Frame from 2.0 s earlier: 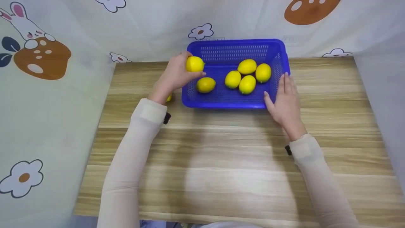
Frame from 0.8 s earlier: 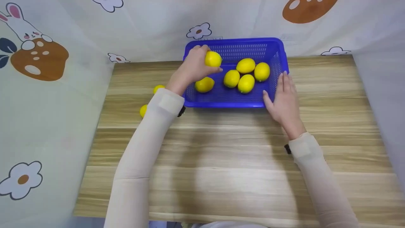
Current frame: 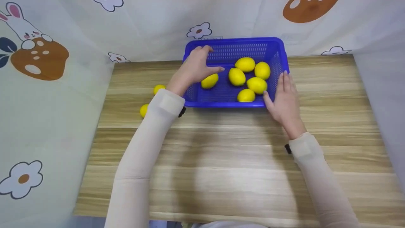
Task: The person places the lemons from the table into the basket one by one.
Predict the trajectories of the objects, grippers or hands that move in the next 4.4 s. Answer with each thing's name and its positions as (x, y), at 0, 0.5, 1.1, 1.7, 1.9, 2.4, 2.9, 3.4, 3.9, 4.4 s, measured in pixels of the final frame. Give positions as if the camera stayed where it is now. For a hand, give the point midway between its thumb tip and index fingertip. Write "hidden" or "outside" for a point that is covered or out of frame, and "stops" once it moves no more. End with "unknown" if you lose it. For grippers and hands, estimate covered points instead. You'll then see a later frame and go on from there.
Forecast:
left hand: (216, 61) (212, 66) (205, 75) (197, 83) (192, 86) (181, 90) (167, 95) (156, 100) (152, 104) (151, 108)

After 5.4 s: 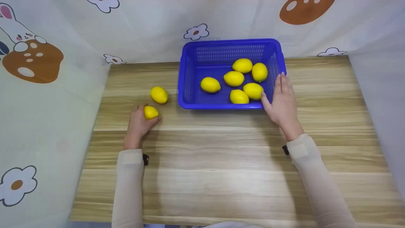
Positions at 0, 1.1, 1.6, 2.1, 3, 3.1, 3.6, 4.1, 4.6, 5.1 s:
yellow lemon: (150, 113) (147, 110) (144, 109) (140, 106) (145, 100) (146, 100) (157, 95) (166, 87) (174, 82) (181, 77)
left hand: (150, 112) (147, 111) (144, 109) (140, 106) (147, 100) (149, 100) (160, 95) (169, 88) (177, 83) (184, 78)

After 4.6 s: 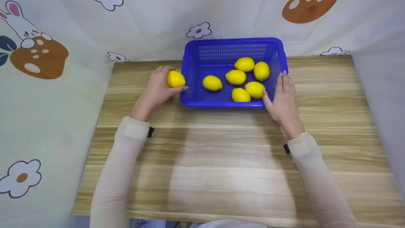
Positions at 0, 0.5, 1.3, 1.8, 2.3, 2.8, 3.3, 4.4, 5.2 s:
yellow lemon: (176, 79) (183, 74) (192, 70) (197, 69) (198, 72) (220, 72) stops
left hand: (179, 81) (185, 76) (195, 72) (200, 72) (201, 73) (199, 72) (197, 75) (182, 85) (173, 89)

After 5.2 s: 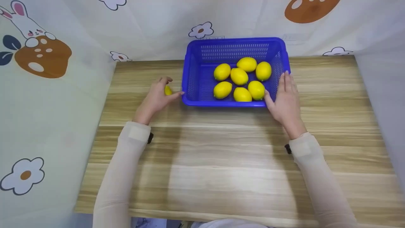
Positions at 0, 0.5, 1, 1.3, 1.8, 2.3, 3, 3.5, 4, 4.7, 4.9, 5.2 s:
left hand: (175, 88) (170, 90) (164, 92) (165, 91) (165, 91) (165, 93) (165, 94) (167, 94) (167, 94) (164, 93) stops

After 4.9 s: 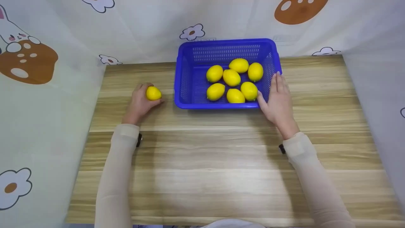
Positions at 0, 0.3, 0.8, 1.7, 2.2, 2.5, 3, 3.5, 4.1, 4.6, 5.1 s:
yellow lemon: (153, 93) (152, 92) (149, 90) (147, 84) (151, 80) (153, 79) (155, 76) (159, 72) (166, 66) (175, 62) (183, 61)
left hand: (156, 95) (154, 94) (150, 91) (149, 85) (153, 83) (155, 81) (158, 79) (162, 74) (169, 70) (177, 66) (185, 64)

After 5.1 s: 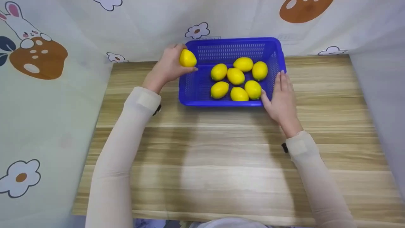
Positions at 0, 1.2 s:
yellow lemon: (187, 58) (201, 63)
left hand: (189, 62) (202, 62)

